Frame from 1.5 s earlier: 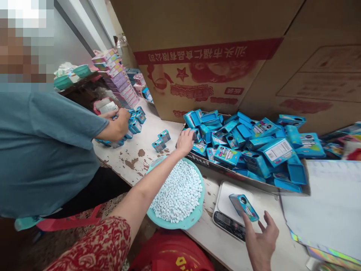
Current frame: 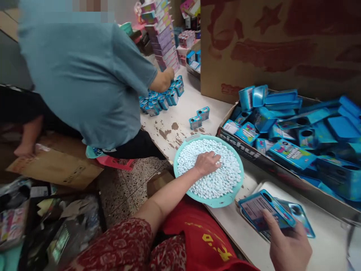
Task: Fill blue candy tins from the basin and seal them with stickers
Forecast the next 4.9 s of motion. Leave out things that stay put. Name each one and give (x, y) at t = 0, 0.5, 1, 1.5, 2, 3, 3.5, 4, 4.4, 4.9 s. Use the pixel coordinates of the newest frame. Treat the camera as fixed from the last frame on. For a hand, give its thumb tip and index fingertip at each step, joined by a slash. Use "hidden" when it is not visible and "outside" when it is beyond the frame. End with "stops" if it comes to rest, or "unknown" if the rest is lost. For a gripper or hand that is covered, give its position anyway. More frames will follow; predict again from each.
blue candy tin: (265, 212) (258, 205) (252, 198) (236, 176) (239, 174) (241, 171) (240, 171) (245, 178) (244, 178) (232, 170)
left hand: (220, 162)/(218, 159) (207, 144)/(210, 148) (205, 143)/(209, 148) (227, 139)/(224, 147) (234, 141)/(230, 149) (241, 144)/(238, 149) (241, 143)/(238, 148) (225, 162)/(219, 157) (220, 153)/(217, 156) (221, 142)/(218, 148)

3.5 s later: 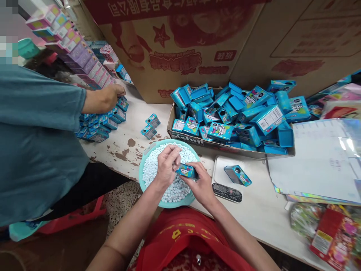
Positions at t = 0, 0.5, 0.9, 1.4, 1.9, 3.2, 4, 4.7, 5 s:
blue candy tin: (186, 171) (193, 174) (193, 174) (182, 172) (185, 176) (189, 177) (186, 174) (193, 178) (194, 179)
left hand: (177, 147)/(178, 150) (184, 161)/(179, 158) (175, 156)/(174, 160) (165, 151)/(165, 157) (170, 150)/(170, 156) (182, 153)/(183, 156) (167, 154)/(173, 156) (183, 162)/(181, 165) (170, 153)/(170, 160)
right hand: (183, 175)/(187, 167) (191, 179)/(195, 170) (191, 177)/(194, 170) (178, 178)/(180, 170) (180, 179)/(183, 171) (188, 181)/(192, 173) (185, 179)/(190, 171) (193, 184)/(198, 175) (192, 183)/(197, 175)

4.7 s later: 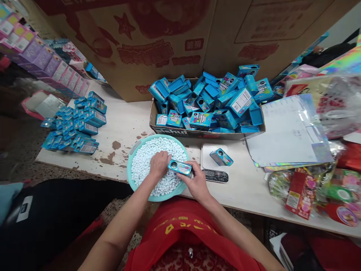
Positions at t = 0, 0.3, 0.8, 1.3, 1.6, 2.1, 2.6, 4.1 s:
blue candy tin: (222, 157) (222, 157) (222, 157) (222, 157) (222, 157) (222, 163) (223, 167) (216, 150)
blue candy tin: (180, 168) (181, 169) (170, 168) (199, 184) (230, 194) (253, 180) (248, 169) (248, 169)
left hand: (170, 156)/(168, 159) (154, 148)/(155, 155) (151, 145)/(155, 155) (162, 152)/(162, 156) (197, 153)/(198, 150) (219, 156)/(221, 155) (224, 180)/(225, 163) (228, 193)/(225, 194)
right hand: (179, 173)/(183, 164) (178, 173)/(182, 164) (169, 172)/(171, 164) (197, 191)/(200, 180) (229, 197)/(234, 192) (245, 179)/(262, 178) (253, 185)/(267, 182) (237, 192)/(233, 193)

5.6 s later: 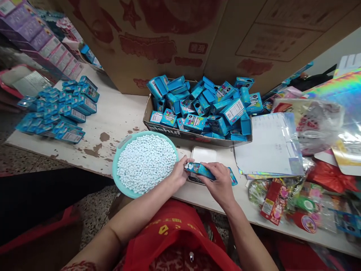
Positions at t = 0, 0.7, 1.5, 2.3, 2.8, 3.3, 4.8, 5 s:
blue candy tin: (199, 170) (207, 162) (208, 160) (208, 160) (208, 160) (208, 160) (118, 130) (120, 130)
left hand: (187, 154)/(191, 161) (187, 147)/(188, 155) (200, 157)/(198, 157) (211, 159)/(210, 154) (200, 150)/(199, 148) (211, 155)/(206, 156) (125, 132)/(122, 133) (160, 144)/(158, 143)
right hand: (198, 173)/(200, 164) (209, 165)/(212, 162) (241, 188)/(242, 185) (242, 192)/(242, 190) (239, 190)/(238, 187) (237, 188)/(236, 186) (229, 184)/(231, 182) (226, 182)/(228, 179)

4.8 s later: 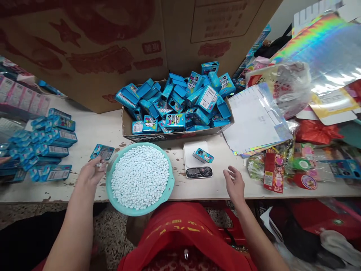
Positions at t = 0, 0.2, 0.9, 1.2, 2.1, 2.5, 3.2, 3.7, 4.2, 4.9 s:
blue candy tin: (203, 156) (203, 156) (203, 156) (203, 156) (203, 156) (203, 156) (203, 156) (203, 156) (204, 156) (170, 162)
left hand: (107, 153)/(104, 156) (145, 155)/(143, 154) (199, 151)/(202, 153) (202, 151)/(205, 154) (147, 166)/(144, 165) (159, 160)/(158, 160) (200, 151)/(204, 152) (191, 143)/(186, 144) (150, 160)/(151, 160) (151, 150)/(159, 149)
right hand: (226, 170)/(228, 167) (222, 169)/(224, 166) (235, 177)/(235, 174) (234, 174)/(233, 172) (224, 172)/(225, 170) (222, 171)/(223, 169) (231, 175)/(230, 173) (230, 174)/(229, 172) (211, 166)/(216, 157) (173, 166)/(175, 158)

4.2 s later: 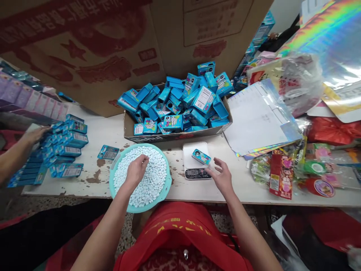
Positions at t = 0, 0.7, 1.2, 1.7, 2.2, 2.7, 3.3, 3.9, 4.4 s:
blue candy tin: (201, 157) (165, 161) (128, 166) (89, 168) (85, 164) stops
blue candy tin: (173, 123) (173, 123) (173, 123) (170, 123) (162, 148) (155, 171) (132, 179) (135, 176) (133, 173)
left hand: (147, 160)/(148, 160) (147, 151)/(155, 150) (130, 168)/(131, 156) (95, 168)/(86, 170) (124, 175)/(124, 167) (141, 163)/(142, 162) (108, 163)/(113, 165) (111, 157)/(116, 162) (111, 156)/(116, 163)
right hand: (207, 168)/(214, 159) (165, 166)/(168, 159) (142, 168)/(146, 153) (165, 132)/(168, 118) (155, 156)/(162, 137) (151, 167)/(155, 162) (129, 183)/(130, 173) (132, 180)/(133, 172) (130, 179)/(131, 171)

